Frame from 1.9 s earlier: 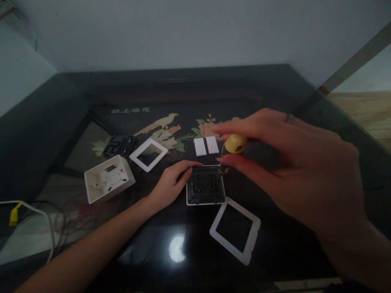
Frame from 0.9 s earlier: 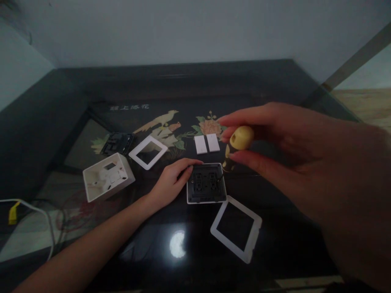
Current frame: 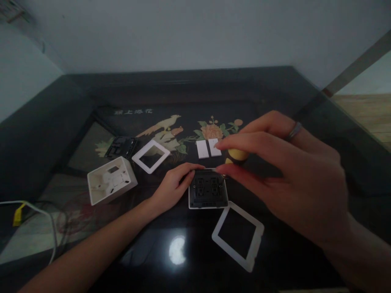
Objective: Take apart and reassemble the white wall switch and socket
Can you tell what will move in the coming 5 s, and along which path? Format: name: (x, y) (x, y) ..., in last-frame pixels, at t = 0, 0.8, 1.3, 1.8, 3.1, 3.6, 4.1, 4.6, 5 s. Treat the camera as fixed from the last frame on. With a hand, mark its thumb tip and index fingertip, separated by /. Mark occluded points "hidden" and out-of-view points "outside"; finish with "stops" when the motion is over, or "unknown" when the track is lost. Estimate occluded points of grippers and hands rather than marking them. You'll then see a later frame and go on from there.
yellow and black screwdriver: (233, 160) (231, 166) (238, 156) (237, 153) (244, 155) (240, 152) (240, 152) (237, 151) (241, 156)
left hand: (194, 172)/(204, 169) (205, 197)/(208, 167) (208, 204)/(207, 161) stops
right hand: (225, 159)/(217, 146) (225, 166)/(213, 156) (227, 155)/(215, 138) (231, 153)/(221, 138) (231, 156)/(229, 141) (237, 146)/(225, 132) (239, 146)/(224, 128) (242, 150)/(222, 129) (239, 147)/(230, 133)

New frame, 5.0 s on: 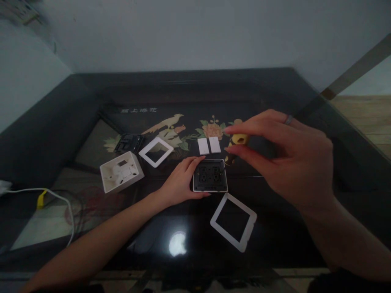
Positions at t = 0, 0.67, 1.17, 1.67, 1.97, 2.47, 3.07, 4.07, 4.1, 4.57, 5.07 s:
yellow and black screwdriver: (233, 150) (233, 150) (232, 151) (233, 148) (233, 147) (228, 146) (213, 156) (181, 144) (181, 144) (180, 142) (179, 141)
left hand: (208, 195)/(206, 158) (208, 195)/(206, 158) (209, 196)/(206, 158) (209, 196)/(207, 158) (209, 196)/(206, 158) (209, 196)/(206, 156) (205, 157)/(211, 137) (181, 139)/(182, 127) (181, 139)/(183, 127) (179, 139)/(184, 124) (176, 136)/(178, 123)
right hand: (232, 143)/(225, 131) (234, 150)/(220, 135) (226, 154)/(218, 142) (226, 151)/(220, 136) (238, 148)/(220, 128) (231, 152)/(214, 127) (208, 169)/(212, 142) (212, 193)/(208, 165) stops

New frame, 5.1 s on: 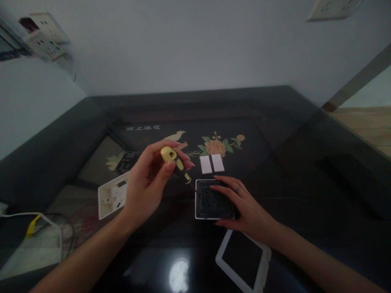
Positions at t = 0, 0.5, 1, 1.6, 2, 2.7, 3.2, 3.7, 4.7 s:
yellow and black screwdriver: (179, 166) (180, 169) (182, 171) (183, 173) (186, 177) (198, 174) (194, 177) (192, 172) (195, 168)
left hand: (176, 161)/(179, 147) (178, 166)/(181, 150) (179, 168)/(182, 153) (179, 170)/(183, 154) (182, 181)/(192, 158) (215, 179)/(221, 167) (206, 180)/(214, 168) (201, 173)/(211, 159) (196, 172)/(214, 152)

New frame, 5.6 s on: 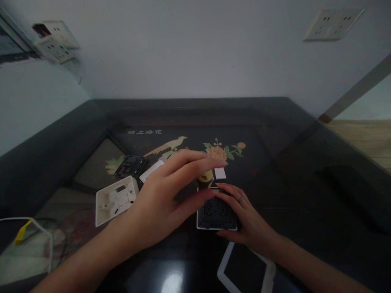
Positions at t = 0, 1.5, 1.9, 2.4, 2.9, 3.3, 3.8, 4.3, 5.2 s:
yellow and black screwdriver: (205, 181) (207, 179) (205, 184) (203, 181) (209, 187) (208, 184) (207, 187) (206, 191) (203, 183)
left hand: (209, 184)/(224, 167) (206, 187)/(227, 164) (210, 189)/(225, 172) (211, 186)/(224, 172) (214, 193)/(229, 178) (210, 189)/(226, 174) (212, 192)/(229, 175) (212, 194)/(228, 174) (209, 188)/(219, 175)

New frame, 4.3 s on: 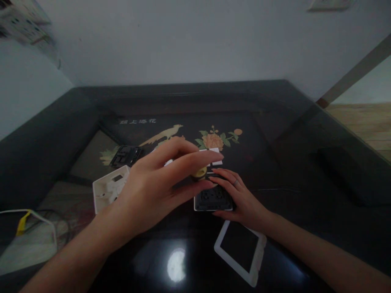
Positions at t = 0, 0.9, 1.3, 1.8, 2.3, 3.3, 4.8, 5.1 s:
yellow and black screwdriver: (199, 174) (196, 167) (196, 174) (191, 173) (190, 176) (194, 181) (192, 160) (192, 161)
left hand: (205, 176)/(221, 156) (203, 172)/(212, 158) (195, 175)/(218, 153) (195, 176)/(209, 155) (190, 176)/(213, 149) (195, 186)/(217, 154) (189, 167)/(192, 157) (190, 178)/(202, 166)

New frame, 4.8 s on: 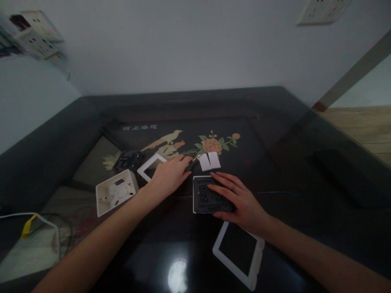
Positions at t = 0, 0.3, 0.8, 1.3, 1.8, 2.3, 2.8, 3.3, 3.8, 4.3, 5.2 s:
black switch module: (212, 195) (212, 195) (212, 192) (216, 190) (215, 188) (207, 180) (211, 185) (214, 190) (216, 192) (217, 196) (216, 192)
left hand: (188, 170)/(191, 161) (189, 181)/(200, 169) (196, 196)/(214, 179) (205, 190)/(216, 177) (206, 193)/(217, 179) (208, 192)/(216, 171) (217, 192)/(221, 182) (218, 197)/(224, 181) (219, 201)/(225, 190) (216, 207)/(226, 194) (217, 194)/(222, 184)
right hand: (213, 213)/(208, 187) (214, 208)/(211, 185) (216, 206)/(211, 187) (214, 206)/(217, 177) (212, 203)/(216, 173) (222, 195)/(224, 168) (231, 189)/(225, 178) (231, 189)/(225, 179) (233, 183)/(229, 184) (233, 184)/(231, 189) (237, 175)/(233, 176)

